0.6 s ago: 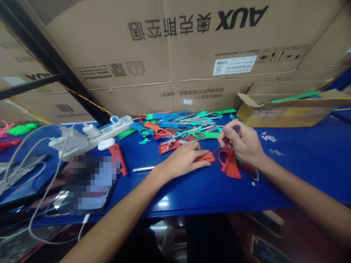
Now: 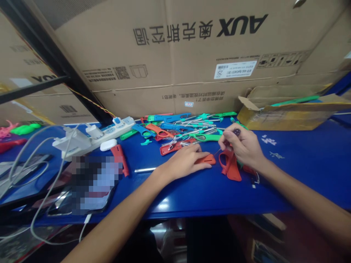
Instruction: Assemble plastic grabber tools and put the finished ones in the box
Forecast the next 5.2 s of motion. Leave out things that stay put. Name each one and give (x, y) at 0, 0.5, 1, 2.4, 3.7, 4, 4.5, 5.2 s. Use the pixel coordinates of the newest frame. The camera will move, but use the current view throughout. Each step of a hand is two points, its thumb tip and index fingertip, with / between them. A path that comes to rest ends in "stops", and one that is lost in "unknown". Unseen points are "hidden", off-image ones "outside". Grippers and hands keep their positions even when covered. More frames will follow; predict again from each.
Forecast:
small dark-handled screwdriver: (229, 140) (228, 139) (227, 138) (221, 140) (220, 139) (219, 139) (220, 141) (222, 138)
right hand: (224, 130)/(226, 140) (223, 131)/(226, 141) (222, 134)/(221, 132) (223, 136)/(214, 125) (221, 139)/(214, 126) (222, 139)/(213, 126) (220, 140)/(212, 130) (223, 138)/(215, 127)

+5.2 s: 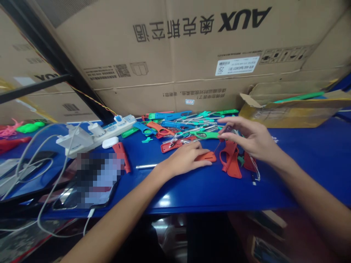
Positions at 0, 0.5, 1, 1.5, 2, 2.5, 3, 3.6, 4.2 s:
right hand: (223, 135)/(215, 124) (220, 138)/(212, 130) (224, 135)/(214, 128) (226, 135)/(214, 124) (225, 135)/(216, 122) (227, 136)/(217, 132) (221, 137)/(225, 130) (224, 140)/(218, 135) (222, 133)/(225, 125)

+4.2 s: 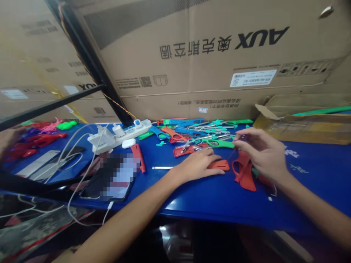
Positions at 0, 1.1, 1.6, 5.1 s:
orange tool with metal shaft and green trigger: (214, 165) (216, 136) (215, 138) hidden
left hand: (228, 176)/(223, 160) (216, 152)/(214, 154) (210, 137)/(221, 137) (233, 180)/(236, 165)
right hand: (237, 142)/(240, 135) (217, 145)/(222, 155) (212, 151)/(214, 152) unknown

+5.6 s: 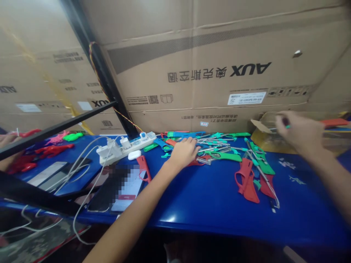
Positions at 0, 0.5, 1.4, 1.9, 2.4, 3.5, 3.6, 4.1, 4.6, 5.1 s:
orange handle half-shell: (171, 143) (177, 146) (185, 150) (195, 171) (192, 177) (201, 193) (200, 193) (206, 192) (220, 180) (220, 180)
left hand: (199, 145)/(195, 144) (178, 150)/(188, 143) (186, 145)/(185, 144) (198, 140)/(202, 144) (183, 154)/(171, 163) (174, 135)/(173, 144) (175, 135)/(175, 145) (179, 136)/(177, 145) (195, 146)/(189, 155) (191, 155)/(188, 157)
right hand: (277, 118)/(281, 115) (222, 160)/(221, 155) (224, 155)/(221, 152) (219, 160)/(215, 151) (206, 190)/(197, 178) (210, 210)/(201, 200) (210, 206)/(202, 198) (214, 204)/(201, 182) (225, 184)/(224, 172) (221, 160)/(220, 153)

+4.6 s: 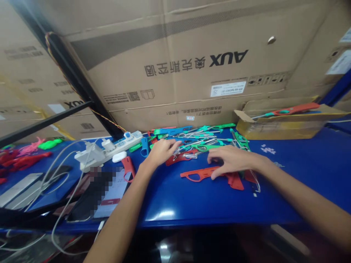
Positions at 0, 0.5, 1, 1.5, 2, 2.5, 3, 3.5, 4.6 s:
small dark-handled screwdriver: hidden hidden hidden hidden hidden (234, 135) (227, 140) (227, 140) hidden
thin metal rod with white wire: hidden hidden (183, 144) (200, 142) (203, 144) (199, 135) (199, 133) (199, 135) (203, 151)
left hand: (180, 143)/(176, 152) (178, 151)/(176, 154) (178, 142)/(176, 145) (201, 149)/(199, 151) (205, 150)/(205, 138) (183, 137)/(189, 130) (185, 139)/(190, 132) (187, 141)/(192, 133) (195, 153)/(204, 151)
right hand: (210, 177)/(211, 164) (208, 153)/(207, 146) (209, 148)/(207, 146) (205, 139)/(198, 136) (206, 149)/(199, 139) (217, 139)/(215, 127) (213, 139)/(212, 135) (213, 138)/(212, 138) (207, 153)/(205, 154)

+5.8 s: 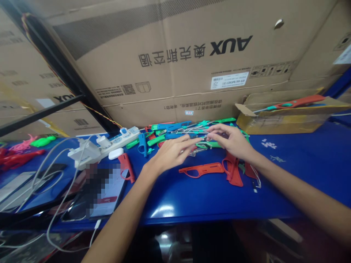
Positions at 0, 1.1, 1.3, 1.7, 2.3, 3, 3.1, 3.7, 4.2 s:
small dark-handled screwdriver: hidden (218, 137) (218, 137) (220, 141) (222, 143) (221, 146) (220, 147) (219, 149) (215, 162)
thin metal rod with white wire: (202, 138) (195, 133) (196, 133) (194, 137) (194, 140) (192, 144) (192, 144) (192, 144) (187, 159)
left hand: (194, 147)/(204, 138) (189, 133)/(188, 137) (191, 135)/(189, 141) (188, 138)/(189, 138) (188, 141)/(186, 141) (185, 147)/(183, 144) (185, 145)/(183, 143) (187, 144)/(185, 143) (182, 161)/(181, 160)
right hand: (208, 135)/(207, 134) (206, 139)/(208, 131) (207, 139)/(208, 134) (207, 142)/(206, 140) (210, 144)/(205, 143) (208, 148)/(205, 149) (208, 150)/(205, 150) (207, 151)/(203, 151) (206, 163)/(203, 164)

